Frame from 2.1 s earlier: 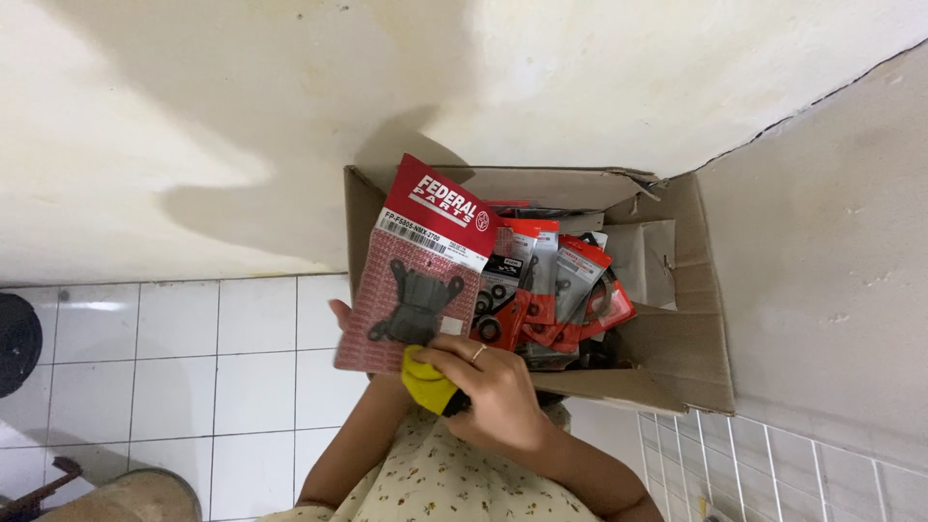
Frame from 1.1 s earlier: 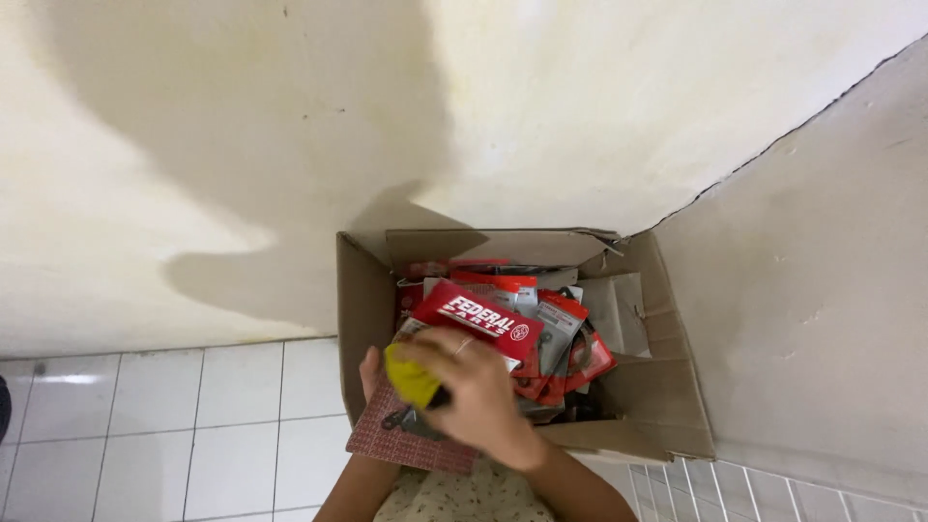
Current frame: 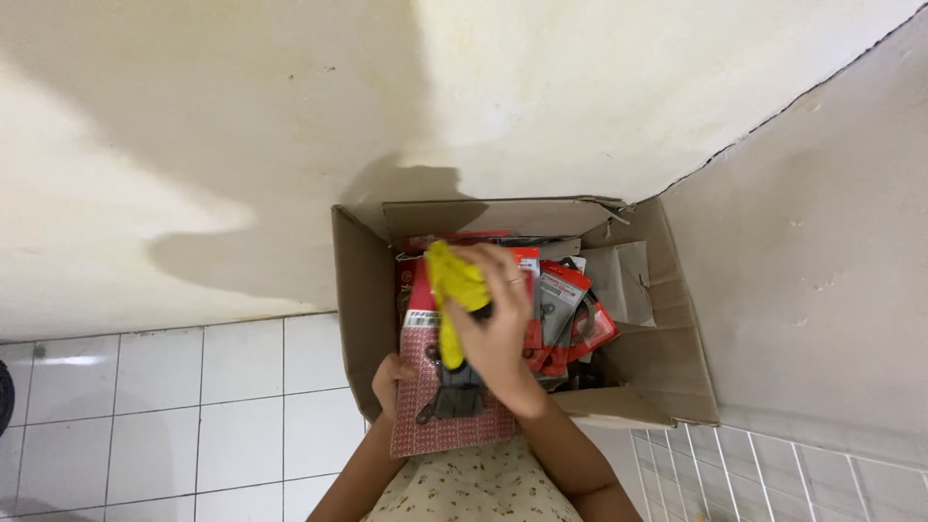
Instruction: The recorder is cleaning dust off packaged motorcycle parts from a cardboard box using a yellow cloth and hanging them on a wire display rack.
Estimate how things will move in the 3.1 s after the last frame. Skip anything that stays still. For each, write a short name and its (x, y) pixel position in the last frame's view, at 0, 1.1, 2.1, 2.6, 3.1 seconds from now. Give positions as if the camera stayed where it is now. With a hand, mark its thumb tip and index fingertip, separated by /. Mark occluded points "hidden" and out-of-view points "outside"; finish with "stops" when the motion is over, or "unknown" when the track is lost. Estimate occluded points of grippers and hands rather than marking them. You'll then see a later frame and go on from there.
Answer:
red Federal Parts brake pad pack: (450, 360) (435, 333) hidden hidden outside
yellow cloth with black trim: (457, 294) (511, 328) stops
left hand: (407, 375)/(411, 381) (368, 336)/(370, 348) (531, 355)/(548, 352) unknown
right hand: (448, 290)/(457, 255) (503, 339)/(486, 316) unknown

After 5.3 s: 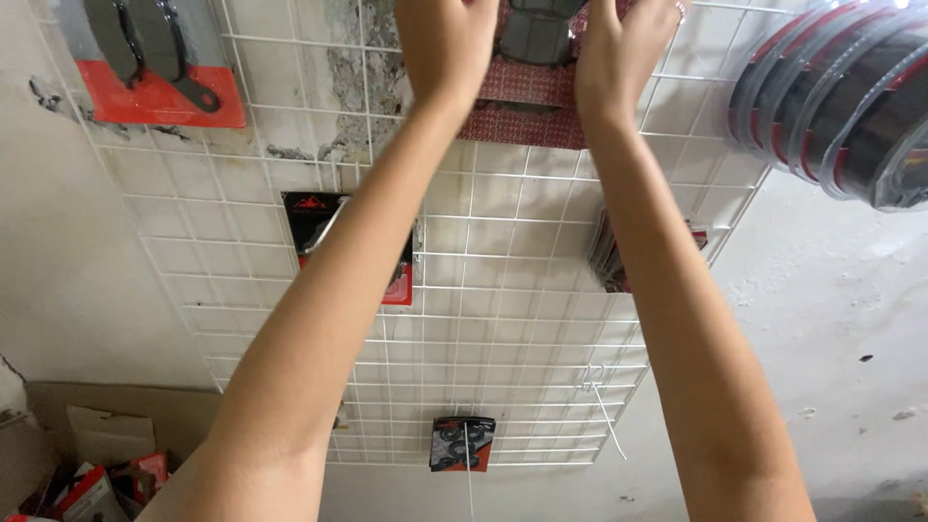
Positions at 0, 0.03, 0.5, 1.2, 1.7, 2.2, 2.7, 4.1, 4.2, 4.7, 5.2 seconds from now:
right hand: outside outside (587, 37)/(609, 18) (126, 485)/outside outside outside outside outside outside outside outside

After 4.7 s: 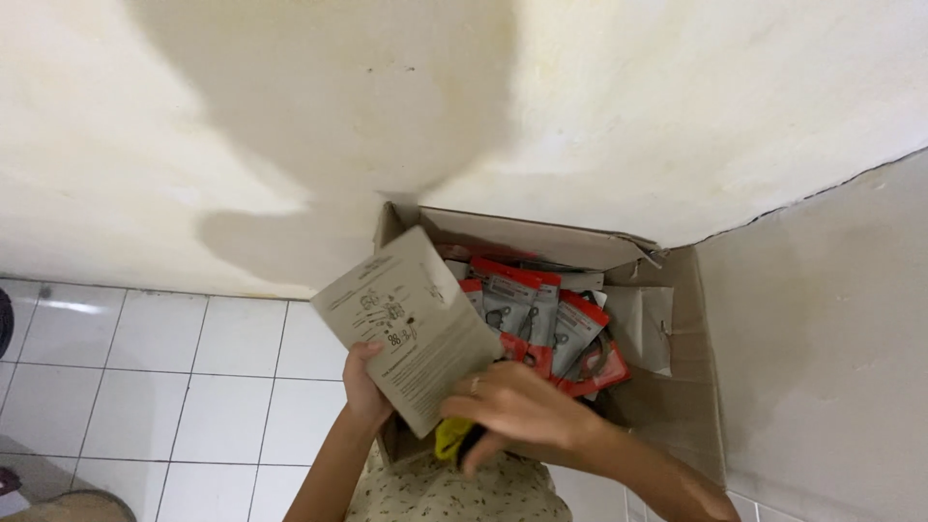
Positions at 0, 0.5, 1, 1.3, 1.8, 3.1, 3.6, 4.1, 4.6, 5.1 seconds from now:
yellow cloth with black trim: (457, 438) (471, 306) (499, 332) (539, 339) (521, 341) (507, 341) (477, 352) (491, 342) (448, 366) (492, 332)
red Federal Parts brake pad pack: (407, 329) (400, 323) (393, 319) (392, 320) (403, 332) (387, 319) (411, 322) (432, 331) (467, 316) (439, 346)
left hand: (378, 344)/(407, 323) (362, 346)/(392, 320) (351, 354)/(382, 320) (364, 361)/(393, 330) (382, 372)/(411, 340) (335, 338)/(375, 308) (356, 340)/(410, 318) (371, 344)/(433, 331) (406, 371)/(457, 352) (406, 370)/(449, 354)
right hand: (470, 473)/(452, 414) (473, 347)/(483, 303) (515, 340)/(527, 293) (538, 331)/(551, 292) (493, 344)/(507, 307) (489, 342)/(507, 308) (467, 347)/(476, 310) (485, 338)/(503, 301) (425, 365)/(448, 327) (468, 317)/(491, 276)

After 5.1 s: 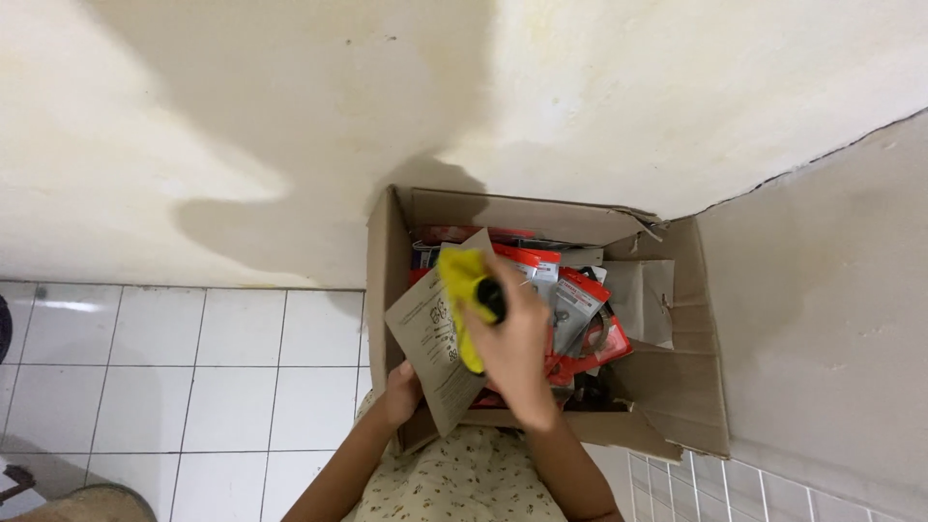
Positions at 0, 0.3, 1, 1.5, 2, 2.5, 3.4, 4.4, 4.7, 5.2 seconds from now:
yellow cloth with black trim: (468, 297) (472, 295) (539, 345) (487, 311) (515, 386) (483, 352) (458, 395) (438, 354) (442, 356) (422, 364)
red Federal Parts brake pad pack: (442, 334) (445, 343) (419, 320) (441, 336) (408, 310) (402, 314) (394, 303) (431, 321) (440, 320) (456, 324)
left hand: (406, 358)/(451, 340) (404, 355)/(444, 346) (389, 370)/(425, 346) (410, 366)/(445, 342) (351, 329)/(402, 311) (364, 336)/(407, 315) (344, 331)/(391, 306) (383, 351)/(425, 332) (381, 354)/(420, 341) (398, 355)/(443, 347)
right hand: (463, 299)/(483, 255) (469, 292)/(478, 247) (532, 334)/(548, 316) (493, 326)/(468, 305) (538, 403)/(500, 374) (508, 386)/(461, 351) (466, 423)/(435, 421) (453, 382)/(436, 331) (442, 376)/(434, 326) (439, 370)/(442, 317)

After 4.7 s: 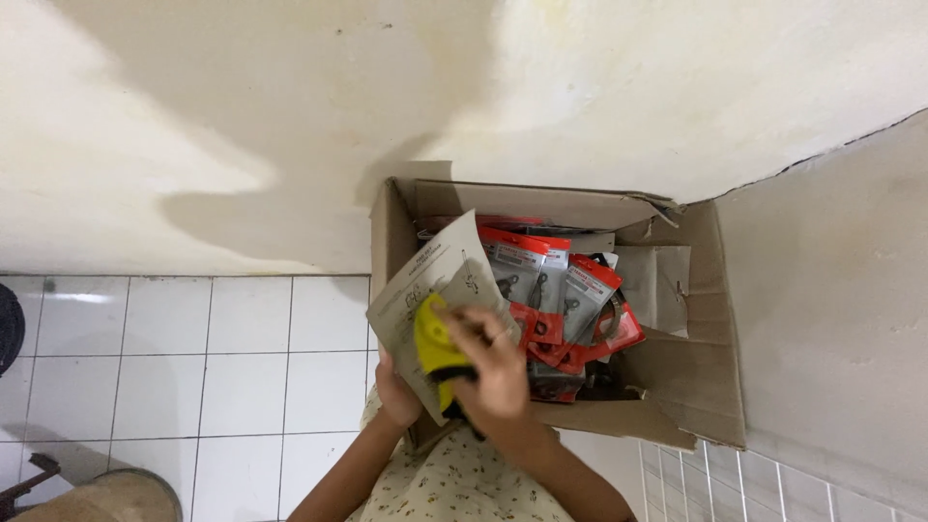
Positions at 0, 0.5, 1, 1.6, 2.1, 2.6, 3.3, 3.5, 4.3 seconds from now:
yellow cloth with black trim: (441, 352) (420, 362) (438, 335) (512, 313) (503, 355) (479, 331) (430, 335) (445, 313) (496, 331)
red Federal Parts brake pad pack: (439, 312) (456, 316) (467, 334) (439, 349) (412, 327) (425, 335) (451, 334) (445, 346) (380, 304)
left hand: (383, 351)/(421, 335) (399, 352)/(445, 339) (418, 370)/(458, 352) (393, 390)/(441, 359) (346, 360)/(405, 333) (365, 349)/(419, 335) (412, 365)/(445, 359) (415, 376)/(438, 346) (362, 347)/(382, 329)
right hand: (442, 372)/(430, 323) (438, 367)/(436, 314) (433, 353)/(440, 297) (512, 317)/(528, 273) (499, 369)/(514, 329) (486, 340)/(491, 299) (427, 338)/(429, 298) (463, 321)/(461, 275) (503, 345)/(511, 299)

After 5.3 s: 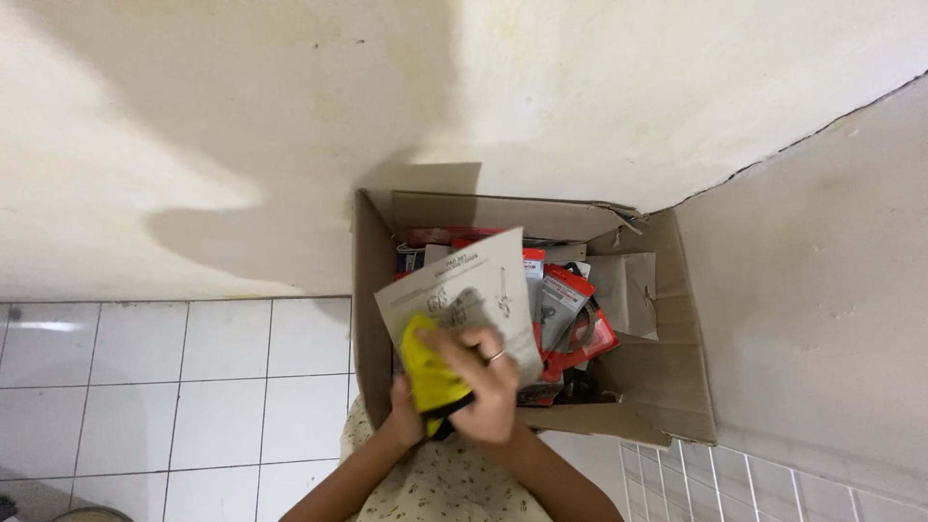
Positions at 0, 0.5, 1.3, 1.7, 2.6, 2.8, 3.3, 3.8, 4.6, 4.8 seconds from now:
yellow cloth with black trim: (432, 374) (519, 349) (465, 381) (459, 337) (398, 430) (390, 402) (484, 365) (469, 329) (459, 305) (411, 398)
red Federal Parts brake pad pack: (461, 322) (409, 323) (378, 303) (386, 319) (365, 299) (392, 296) (396, 306) (415, 323) (418, 372) (453, 334)
left hand: (381, 373)/(442, 362) (369, 353)/(390, 334) (356, 367)/(392, 312) (359, 372)/(409, 321) (291, 355)/(353, 282) (330, 343)/(396, 303) (330, 346)/(399, 304) (367, 362)/(426, 305) (381, 413)/(451, 356) (388, 414)/(452, 353)
right hand: (421, 366)/(430, 335) (497, 349)/(500, 322) (448, 383)/(454, 347) (486, 349)/(457, 312) (396, 432)/(383, 385) (381, 401)/(372, 357) (453, 366)/(467, 331) (452, 338)/(450, 317) (456, 301)/(452, 268) (401, 403)/(452, 360)

